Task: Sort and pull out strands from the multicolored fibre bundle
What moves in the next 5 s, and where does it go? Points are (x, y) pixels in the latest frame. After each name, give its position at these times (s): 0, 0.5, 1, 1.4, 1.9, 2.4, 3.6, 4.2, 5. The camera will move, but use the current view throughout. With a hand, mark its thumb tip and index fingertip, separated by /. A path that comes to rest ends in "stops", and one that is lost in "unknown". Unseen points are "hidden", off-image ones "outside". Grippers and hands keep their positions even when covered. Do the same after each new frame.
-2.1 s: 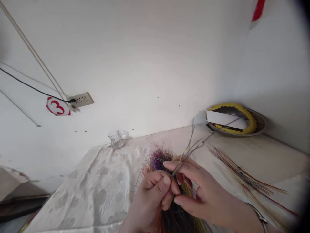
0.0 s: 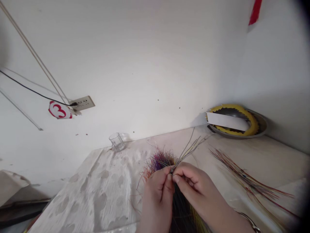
small tied bunch of yellow and dark fibre strands: (180, 161) (179, 161) (195, 184) (201, 182) (183, 165) (187, 167) (188, 169) (197, 178) (178, 169)
left hand: (172, 175)/(180, 170) (171, 176)/(175, 188) (182, 195)/(197, 220) (192, 191)/(197, 209) (175, 177)/(174, 179) (175, 177)/(175, 178) (181, 183)/(179, 191) (187, 188)/(185, 198) (169, 178)/(176, 198)
right hand: (176, 175)/(176, 187) (179, 172)/(179, 182) (184, 186)/(185, 185) (177, 171)/(180, 178) (180, 175)/(174, 171) (181, 170)/(184, 177) (181, 173)/(183, 181) (182, 185)/(187, 191) (182, 201)/(179, 198)

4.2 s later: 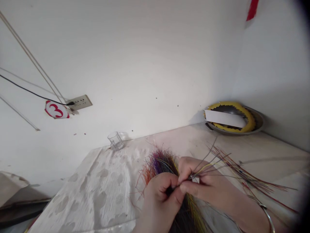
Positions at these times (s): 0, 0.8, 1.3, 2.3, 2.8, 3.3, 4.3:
small tied bunch of yellow and dark fibre strands: (194, 175) (176, 166) (178, 167) (180, 154) (212, 123) (229, 159) hidden
left hand: (184, 184)/(182, 194) (166, 175)/(173, 194) (167, 174)/(169, 193) unknown
right hand: (179, 182)/(184, 187) (179, 197)/(176, 195) (175, 191)/(173, 196) (177, 163)/(175, 174) (214, 135)/(204, 135) (222, 152)/(223, 149) (179, 166)/(180, 165)

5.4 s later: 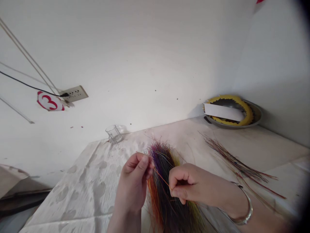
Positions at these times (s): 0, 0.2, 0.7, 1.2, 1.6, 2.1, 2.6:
small loose bunch of orange and dark fibre strands: (166, 183) (169, 189) (185, 147) (189, 145) (172, 168) (188, 232) (209, 231)
left hand: (149, 157)/(149, 167) (131, 152)/(132, 158) (155, 157)/(156, 164) (169, 169)/(168, 175) (160, 164)/(164, 168) (193, 220)/(191, 214) (206, 228)/(205, 231)
right hand: (173, 193)/(176, 200) (177, 196)/(181, 203) (183, 151)/(187, 159) (188, 148)/(191, 156) (178, 164)/(180, 171) outside (213, 227)/outside

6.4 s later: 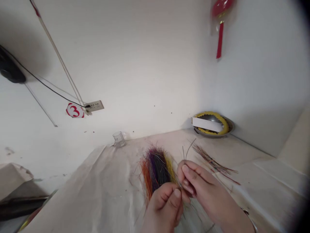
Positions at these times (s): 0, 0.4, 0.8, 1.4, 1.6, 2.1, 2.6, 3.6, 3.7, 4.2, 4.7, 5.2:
small loose bunch of orange and dark fibre strands: (183, 175) (179, 169) (181, 151) (182, 155) (186, 151) (174, 155) (171, 159) (169, 160) (168, 160) (168, 157) (171, 158) (176, 153)
left hand: (179, 188)/(185, 203) (177, 175)/(182, 185) (171, 165)/(179, 175) (158, 162)/(164, 162) (161, 162)/(166, 162) (152, 162)/(157, 159) (148, 164)/(154, 157) (157, 165)/(149, 154) (167, 170)/(158, 157) (166, 172)/(162, 157) (166, 169)/(167, 162) (173, 170)/(178, 184)
right hand: (181, 165)/(183, 183) (175, 171)/(172, 178) (182, 144)/(177, 154) (179, 154)/(173, 162) (182, 150)/(177, 150) (168, 156)/(164, 162) (165, 160)/(165, 173) (166, 157)/(164, 166) (164, 161)/(165, 171) (164, 160)/(172, 172) (166, 159)/(170, 171) (172, 151)/(167, 159)

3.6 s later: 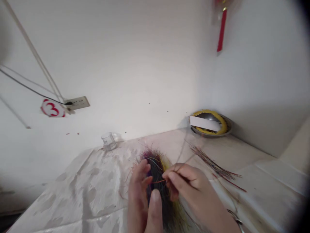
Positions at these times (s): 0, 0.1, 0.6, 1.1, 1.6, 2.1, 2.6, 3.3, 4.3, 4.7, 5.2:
small loose bunch of orange and dark fibre strands: (170, 175) (167, 174) (167, 169) (171, 171) (178, 164) (146, 164) (131, 165) (137, 165) (165, 170) (170, 175) (169, 170)
left hand: (154, 186)/(142, 167) (167, 190)/(154, 170) (165, 189)/(159, 167) (165, 186)/(166, 174) (175, 188)/(182, 208) (152, 169)/(158, 171) (139, 166)/(146, 169) (145, 166)/(152, 172) (171, 179)/(177, 189) (177, 184)/(183, 194) (175, 182)/(184, 201)
right hand: (166, 171)/(162, 183) (163, 177)/(165, 191) (163, 176)/(174, 193) (166, 174)/(172, 193) (173, 162)/(166, 173) (169, 161)/(163, 158) (162, 183)/(164, 182) (166, 167)/(171, 173) (166, 168)/(170, 177) (171, 162)/(175, 170) (168, 165)/(171, 172)

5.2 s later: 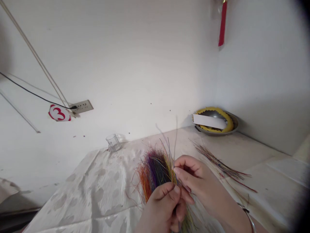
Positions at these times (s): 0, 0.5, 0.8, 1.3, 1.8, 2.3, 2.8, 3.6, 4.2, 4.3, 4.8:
small loose bunch of orange and dark fibre strands: (173, 172) (177, 169) (187, 166) (199, 158) (192, 161) (187, 165) (175, 174) (169, 173) (165, 177) (165, 177) (156, 193)
left hand: (179, 184)/(190, 203) (181, 185)/(190, 204) (178, 183)/(188, 195) (159, 168)/(169, 175) (150, 169)/(164, 168) (151, 171)/(164, 170) (151, 172)/(161, 174) (147, 174)/(159, 170) (148, 173)/(159, 169) (152, 172)/(164, 171) (175, 206)/(185, 198)
right hand: (172, 167)/(175, 174) (171, 168)/(170, 184) (187, 155)/(182, 163) (198, 152)/(188, 157) (182, 161)/(177, 168) (179, 164)/(174, 170) (165, 178)/(161, 187) (162, 180)/(159, 193) (159, 185)/(156, 201) (159, 183)/(160, 201) (169, 209)/outside

